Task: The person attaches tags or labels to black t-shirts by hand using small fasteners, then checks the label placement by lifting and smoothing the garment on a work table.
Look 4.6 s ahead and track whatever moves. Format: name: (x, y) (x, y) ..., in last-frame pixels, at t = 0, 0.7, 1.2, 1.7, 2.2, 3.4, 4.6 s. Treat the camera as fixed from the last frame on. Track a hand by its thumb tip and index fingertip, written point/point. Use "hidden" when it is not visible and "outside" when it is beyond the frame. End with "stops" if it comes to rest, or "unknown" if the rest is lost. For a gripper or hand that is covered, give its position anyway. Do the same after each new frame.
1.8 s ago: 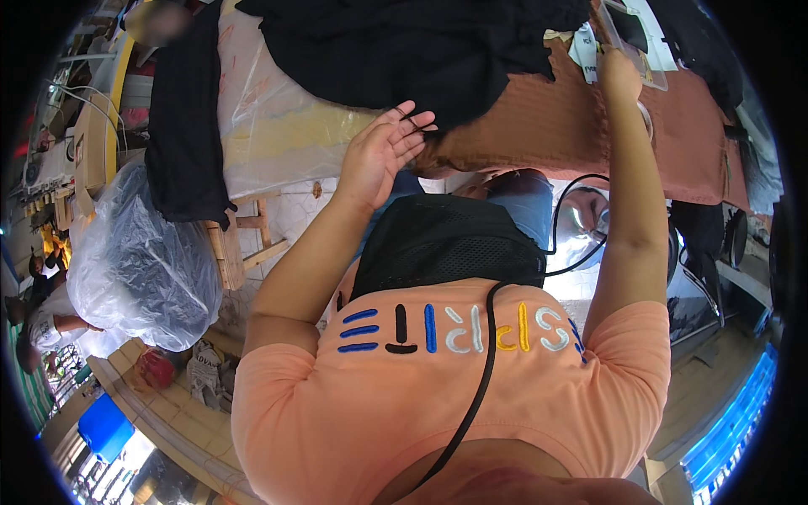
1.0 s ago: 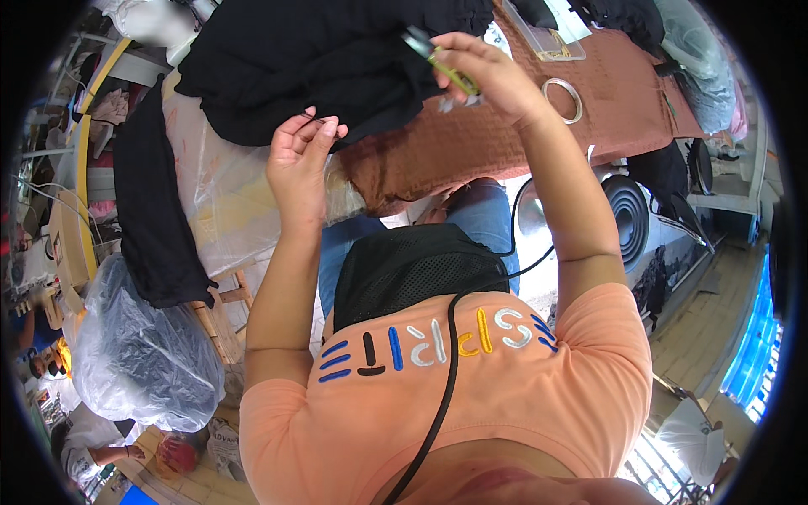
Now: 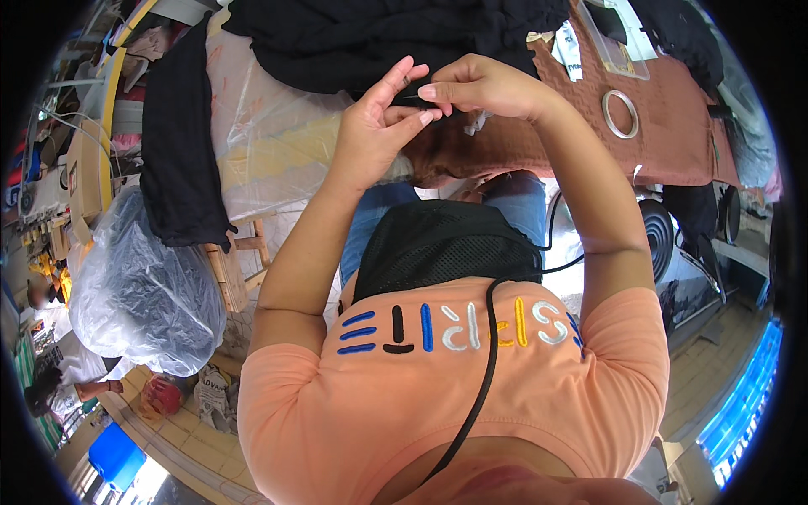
yellow-green thread snips: (454, 104) (604, 110) (650, 121) (649, 93) stops
black t-shirt: (372, 38) (372, 38) (372, 38) (372, 38) (372, 38) outside (217, 165)
left hand: (427, 116)/(406, 61) (396, 97)/(364, 42) (430, 128)/(434, 97) (431, 129)/(433, 99) (447, 167)/(452, 156) (282, 44)/(287, 44) (53, 173)/(65, 143)
right hand: (421, 99)/(448, 119) (517, 67)/(515, 75) (663, 107)/(657, 106) (554, 76)/(551, 59) (479, 92)/(479, 75) (435, 115)/(435, 104) (137, 173)/(130, 119)

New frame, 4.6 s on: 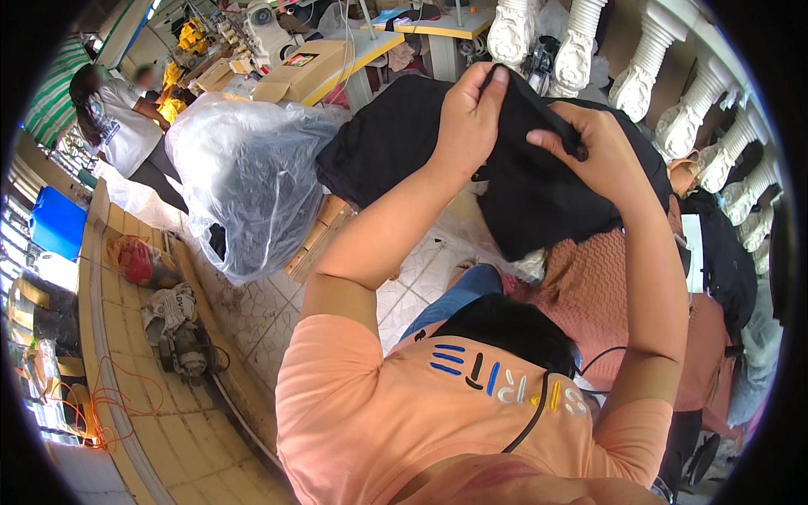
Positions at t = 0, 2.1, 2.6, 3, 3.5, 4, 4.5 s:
black t-shirt: (549, 177) (581, 170) (585, 199) (534, 190) (549, 221) (544, 221) (544, 208)
left hand: (511, 82)/(512, 82) (635, 8)/(650, 24) unknown
right hand: (538, 142)/(545, 125) (659, 121)/(668, 117) (660, 185)/(655, 174) (617, 276)/(609, 268) (623, 274)/(611, 277) (625, 277)/(618, 281) (614, 283)/(616, 279)

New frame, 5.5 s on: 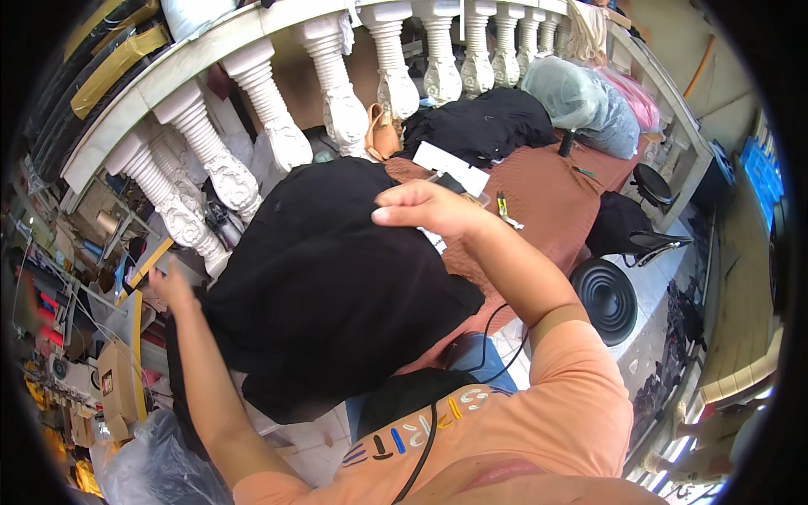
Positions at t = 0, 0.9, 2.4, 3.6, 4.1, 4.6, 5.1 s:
black t-shirt: (328, 297) (362, 317) (376, 330) (368, 333) (371, 325) (374, 336) (376, 339)
left hand: (172, 250)/(168, 247) (300, 307)/(286, 284) (379, 299)/(379, 297) (324, 292)/(316, 287) (290, 302)/(299, 286) (307, 329)/(295, 320) (353, 344)/(347, 336)
right hand: (368, 232)/(391, 240) (409, 264)/(408, 251) (402, 294)/(400, 276) (444, 287)/(447, 280) (454, 270)/(454, 269) stops

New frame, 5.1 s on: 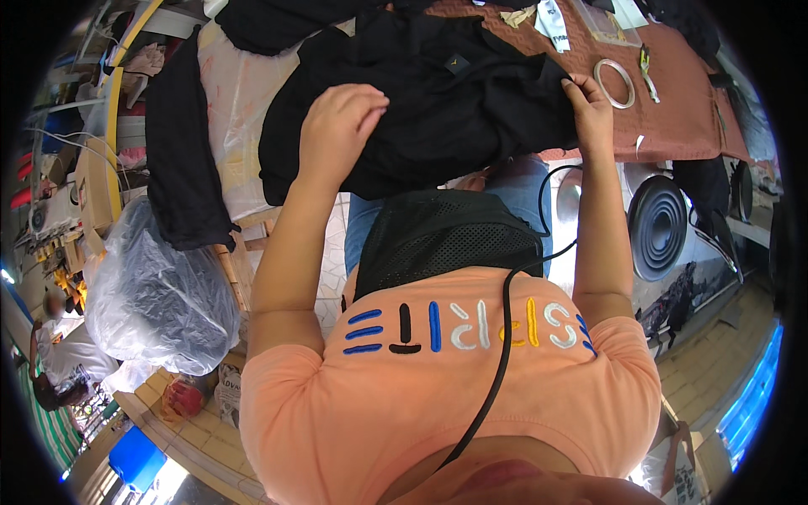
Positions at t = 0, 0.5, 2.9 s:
black t-shirt: (417, 114) (411, 113) (369, 92)
left hand: (384, 116)/(377, 104) (393, 143)/(387, 125) unknown

